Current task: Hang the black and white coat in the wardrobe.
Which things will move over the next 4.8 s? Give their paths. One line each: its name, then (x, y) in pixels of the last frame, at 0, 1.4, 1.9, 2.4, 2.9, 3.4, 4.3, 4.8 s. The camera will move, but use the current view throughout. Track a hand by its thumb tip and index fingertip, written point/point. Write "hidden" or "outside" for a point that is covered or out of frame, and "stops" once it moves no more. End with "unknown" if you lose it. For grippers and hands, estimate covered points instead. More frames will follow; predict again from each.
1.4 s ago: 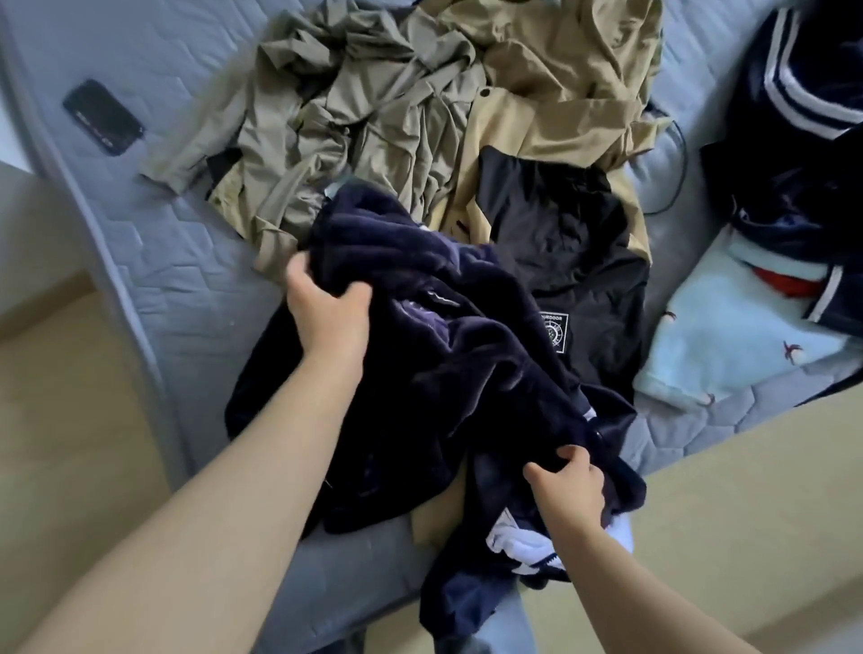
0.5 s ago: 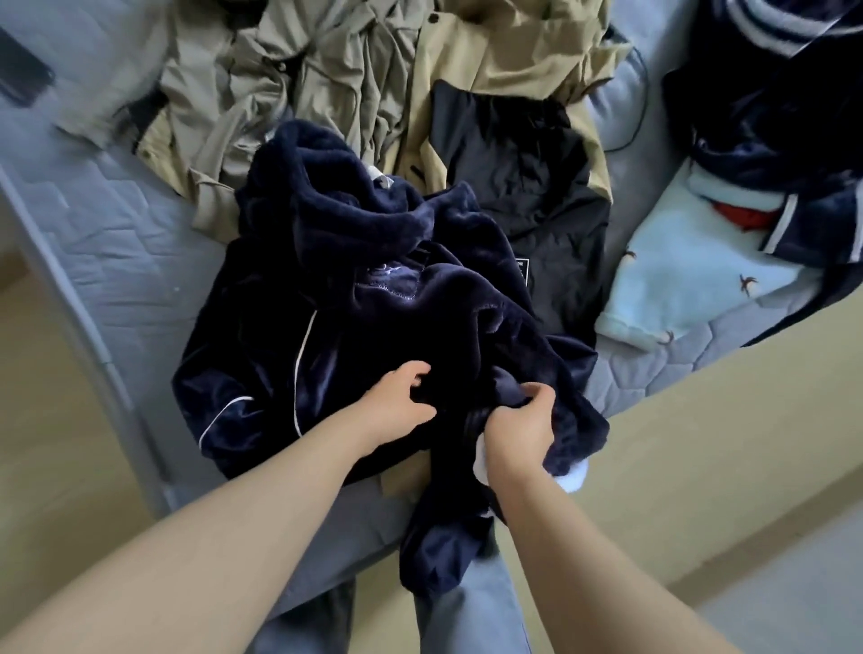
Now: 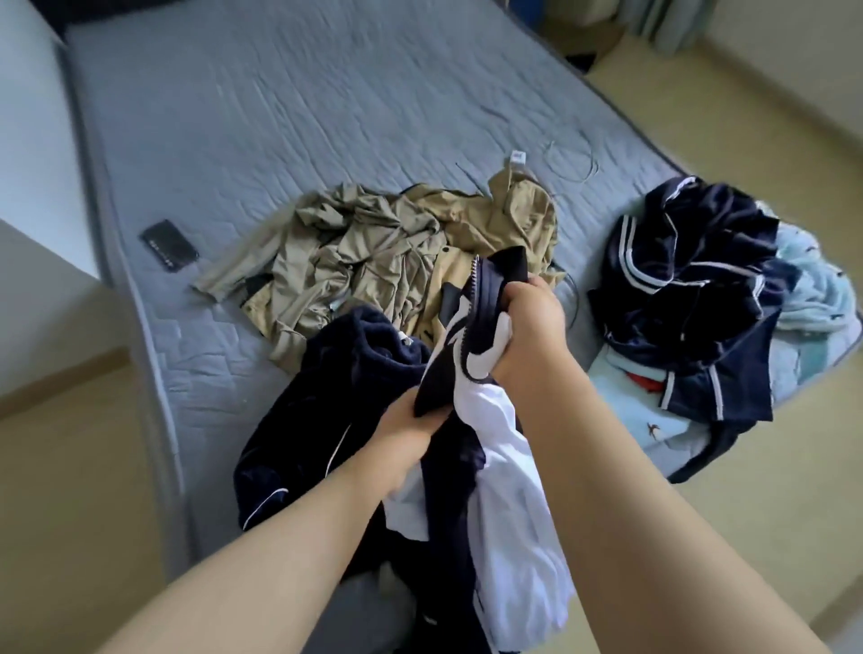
black and white zip-up coat: (485, 472) outside hidden hidden hidden hidden hidden hidden
left hand: (456, 405)/(458, 394) outside unknown
right hand: (498, 307)/(496, 284) outside unknown

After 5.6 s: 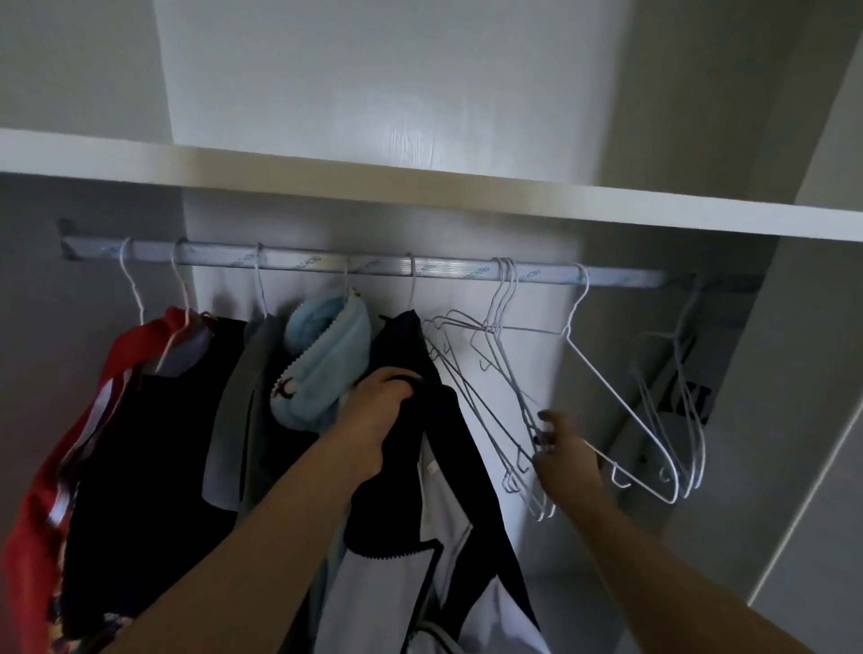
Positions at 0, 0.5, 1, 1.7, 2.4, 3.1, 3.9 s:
black and white zip-up coat: (431, 533) (454, 527) (444, 540) (406, 516) (426, 531) (412, 552) outside
white wire hanger: (492, 391) (507, 394) (498, 392) (508, 380) (491, 390) (485, 389) (569, 450)
left hand: (413, 387)/(426, 377) (437, 400)/(451, 388) (427, 412)/(442, 400) (403, 398)/(415, 388) (410, 410)/(424, 398) (402, 426)/(420, 422) (471, 481)/(490, 489)
right hand: (545, 460)/(536, 415) (547, 436)/(534, 450) (559, 453)/(542, 433) (537, 413)/(532, 367) (513, 431)/(505, 389) (509, 412)/(513, 429) (595, 524)/(580, 530)

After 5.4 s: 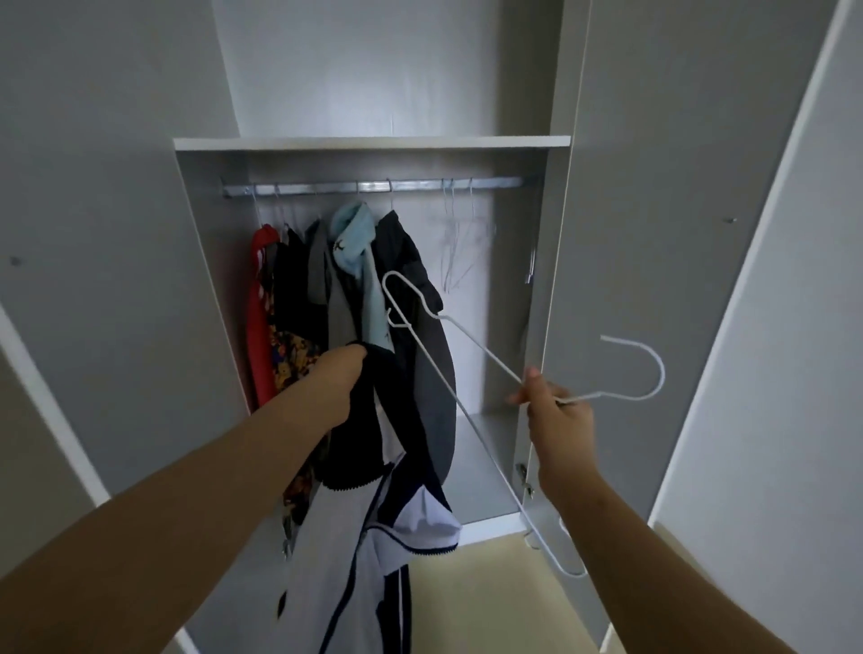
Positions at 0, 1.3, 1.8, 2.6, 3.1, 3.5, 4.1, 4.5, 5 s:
black and white zip-up coat: (371, 512) outside outside outside outside outside outside outside outside
white wire hanger: (492, 405) (748, 544) (689, 382) (524, 459) (481, 513) (449, 522) (485, 540) (505, 542) (573, 571)
left hand: (365, 351)/(364, 361) (688, 499)/(653, 469) (594, 358)/(552, 345) (470, 460)/(370, 414) (401, 501)/(335, 485) (434, 459)/(409, 440) (473, 460)/(449, 488) (510, 462)/(485, 464) (573, 507)/(572, 481)
right hand: (528, 366)/(509, 402) (751, 454)/(785, 504) (668, 535)/(738, 567) (663, 507)/(647, 510) (714, 460)/(664, 507) (672, 461)/(682, 486) (628, 466)/(627, 500) (599, 494)/(601, 505) (569, 515)/(596, 516)

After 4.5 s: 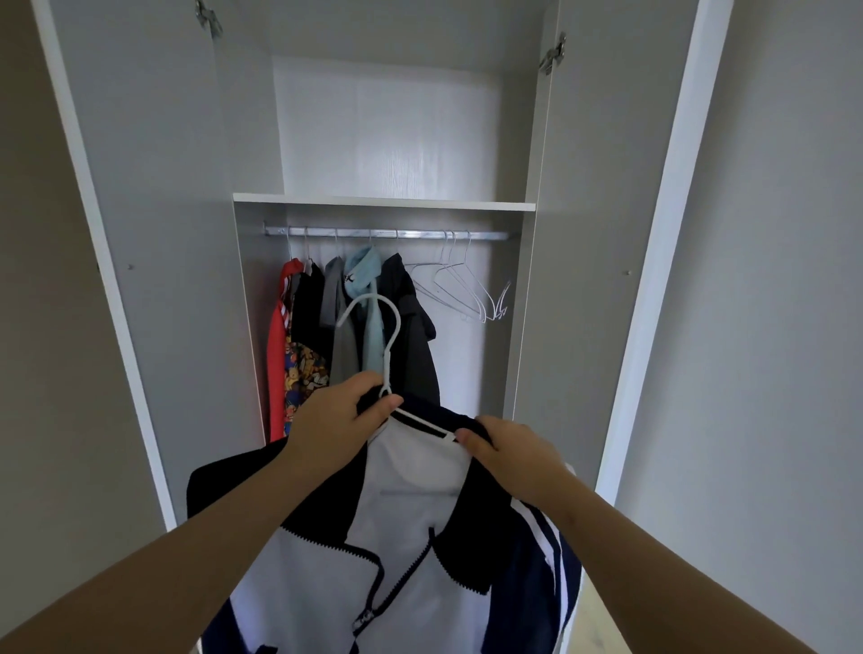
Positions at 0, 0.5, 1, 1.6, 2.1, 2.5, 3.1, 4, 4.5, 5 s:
black and white zip-up coat: (398, 546) (420, 559) (452, 559) (485, 544) (473, 557) (465, 546) (457, 536) (446, 505) (413, 522) (432, 545)
white wire hanger: (391, 445) (427, 463) (457, 462) (520, 442) (513, 454) (490, 451) (477, 434) (449, 393) (419, 421) (448, 449)
left hand: (395, 393)/(384, 397) (425, 420)/(429, 407) (425, 426)/(419, 420) (406, 408)/(365, 421) (389, 442)/(345, 423) (424, 425)/(441, 418) (418, 416)/(433, 413) (389, 376)/(397, 380) (364, 387)/(344, 401) (392, 412)/(394, 421)
right hand: (453, 424)/(465, 440) (435, 436)/(454, 440) (467, 436)/(479, 442) (537, 415)/(558, 432) (528, 425)/(541, 438) (507, 425)/(512, 428) (540, 404)/(535, 435) (615, 441)/(616, 434) (608, 403)/(588, 394) (490, 419)/(505, 455)

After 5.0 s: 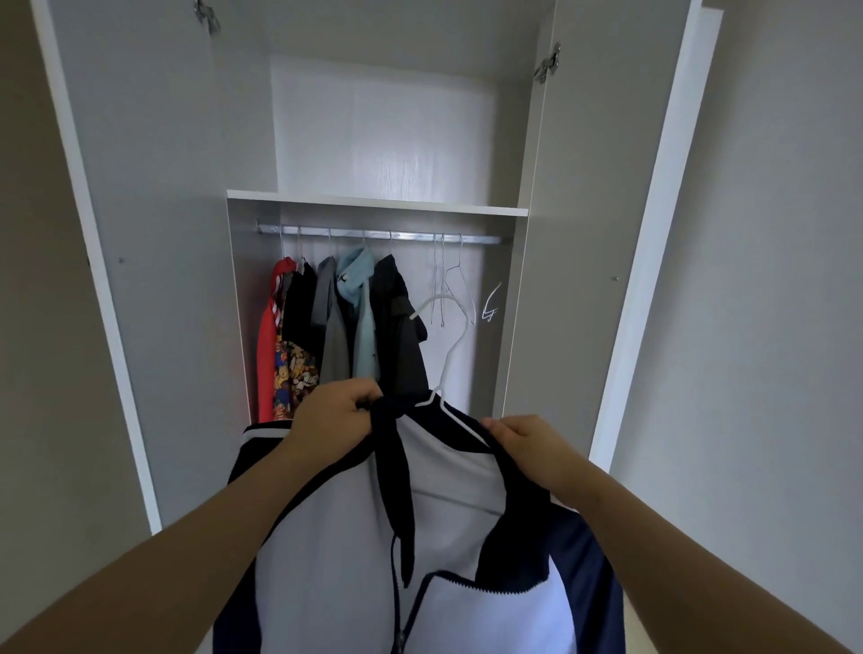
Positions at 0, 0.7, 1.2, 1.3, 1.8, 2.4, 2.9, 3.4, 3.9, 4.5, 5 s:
black and white zip-up coat: (418, 539) (483, 532) (496, 493) (497, 475) (455, 384) (426, 361) (421, 345) (425, 339) (418, 309) (408, 311) (404, 312)
white wire hanger: (436, 445) (502, 445) (509, 429) (502, 415) (464, 340) (428, 325) (419, 317) (427, 313) (419, 276) (406, 273) (403, 268)
left hand: (381, 409)/(382, 416) (425, 420)/(424, 423) (426, 386)/(434, 379) (420, 374)/(426, 370) (390, 315)/(395, 314) (389, 317)/(397, 311) (401, 307)/(400, 303) (383, 299)/(382, 298) (392, 285)/(391, 275) (391, 287)/(390, 276) (391, 291)/(390, 282)
right hand: (478, 417)/(491, 453) (543, 406)/(572, 432) (547, 417)/(547, 420) (533, 405)/(533, 405) (478, 340)/(470, 342) (436, 327)/(437, 330) (425, 316)/(427, 322) (431, 316)/(432, 314) (421, 273)/(421, 275) (410, 278)/(408, 278) (405, 280)/(407, 280)

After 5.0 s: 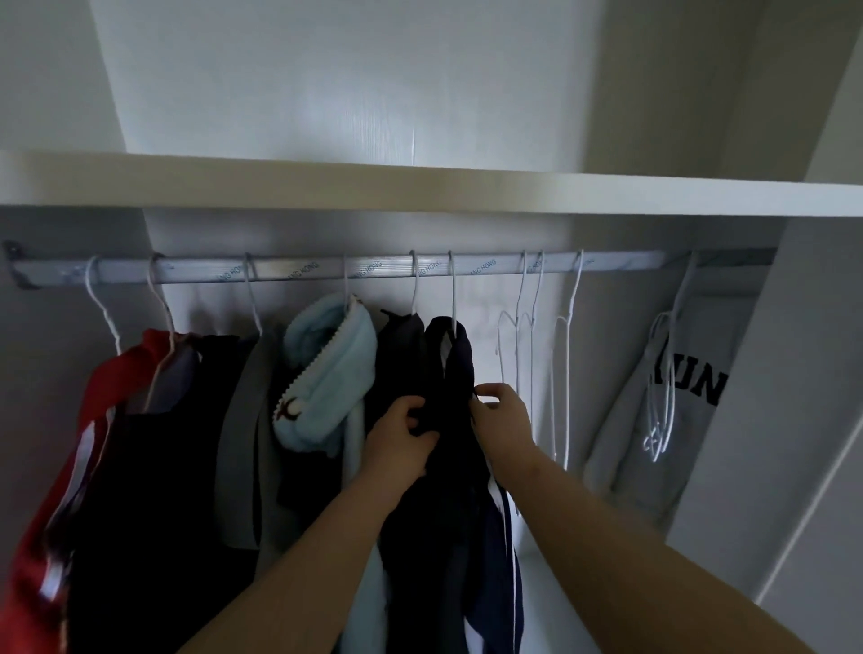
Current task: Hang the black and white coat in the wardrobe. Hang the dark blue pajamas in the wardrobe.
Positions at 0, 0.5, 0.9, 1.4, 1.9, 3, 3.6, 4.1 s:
black and white zip-up coat: (479, 492) (490, 594) (462, 501) (462, 501) (462, 501) hidden hidden hidden
left hand: (435, 426)/(426, 395) (456, 573)/(457, 558) outside unknown
right hand: (469, 390)/(470, 390) (501, 563)/(505, 545) outside unknown

